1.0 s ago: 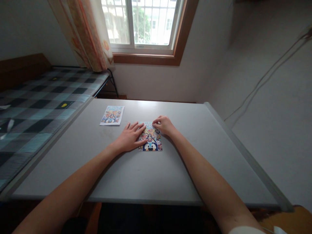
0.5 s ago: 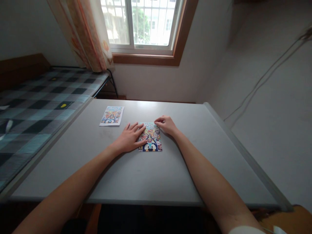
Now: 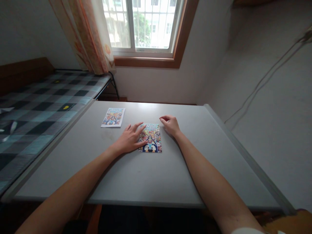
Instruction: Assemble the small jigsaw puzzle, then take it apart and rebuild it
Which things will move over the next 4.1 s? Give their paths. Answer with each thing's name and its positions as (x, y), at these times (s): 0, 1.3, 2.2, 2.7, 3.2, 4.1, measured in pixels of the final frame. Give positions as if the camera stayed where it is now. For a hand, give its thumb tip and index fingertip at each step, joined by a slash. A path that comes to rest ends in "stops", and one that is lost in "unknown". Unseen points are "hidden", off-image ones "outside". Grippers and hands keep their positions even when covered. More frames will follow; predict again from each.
small cartoon jigsaw puzzle: (150, 138) (147, 132) (146, 132) (148, 133) (148, 132) (149, 128)
white-bordered reference picture sheet: (113, 118) (113, 118) (113, 118) (113, 118) (113, 118) (119, 120)
right hand: (160, 119)/(159, 119) (147, 132)/(150, 120) (155, 138)/(151, 125) (157, 132)/(155, 123) (158, 133)/(156, 123) (152, 133)/(153, 122)

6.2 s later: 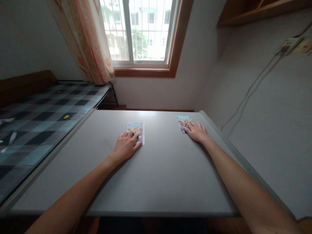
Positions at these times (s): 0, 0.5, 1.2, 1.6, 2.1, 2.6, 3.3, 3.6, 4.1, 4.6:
small cartoon jigsaw puzzle: (185, 125) (188, 125) (194, 124) stops
white-bordered reference picture sheet: (136, 133) (138, 133) (138, 133) (140, 133) (171, 122) (177, 122) (180, 123) stops
right hand: (185, 126)/(187, 121) (144, 137)/(143, 129) (187, 125)/(190, 122) (144, 138)/(144, 131) (174, 126)/(171, 125) (167, 128)/(169, 124) (153, 132)/(156, 124) (148, 137)/(152, 127) unknown

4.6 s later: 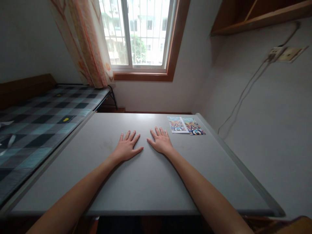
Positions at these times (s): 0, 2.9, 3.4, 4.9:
right hand: (147, 139)/(151, 130) (40, 207)/(33, 201) outside outside

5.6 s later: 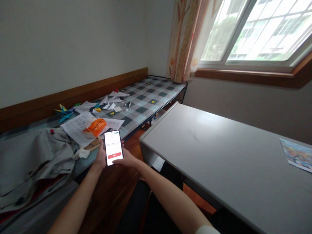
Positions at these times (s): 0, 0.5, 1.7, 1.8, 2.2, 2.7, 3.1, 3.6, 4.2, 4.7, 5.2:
right hand: (111, 165)/(113, 153) (110, 163)/(113, 153) (110, 164)/(111, 153) (110, 164)/(111, 153) (109, 165)/(111, 154) (109, 171)/(111, 153) (109, 167)/(112, 153) (110, 157)/(112, 152) (111, 157)/(112, 152) (108, 169)/(110, 153) (114, 154)/(113, 154)

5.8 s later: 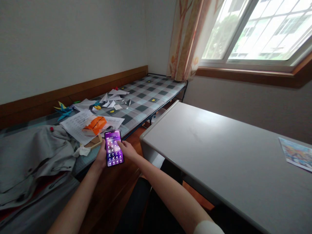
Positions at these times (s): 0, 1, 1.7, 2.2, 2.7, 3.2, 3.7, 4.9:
right hand: (117, 142)/(117, 147) (113, 155)/(116, 144) (110, 157)/(119, 140) (112, 152)/(120, 143) (115, 140)/(120, 138) (120, 142)/(117, 139) (117, 141)/(121, 139) (118, 145)/(118, 150)

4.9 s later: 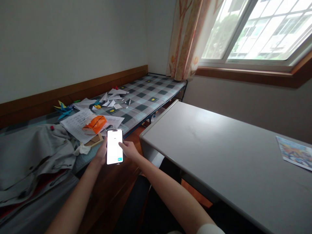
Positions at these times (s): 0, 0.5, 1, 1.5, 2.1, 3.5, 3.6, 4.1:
left hand: (108, 138)/(119, 138) (108, 138)/(119, 138) (108, 136)/(117, 136) (107, 135)/(116, 134) (103, 136)/(111, 135) (104, 136)/(115, 135) stops
right hand: (118, 143)/(118, 148) (119, 144)/(117, 147) (119, 144)/(116, 145) (118, 146)/(116, 145) (111, 162)/(114, 144) (112, 154)/(118, 144) stops

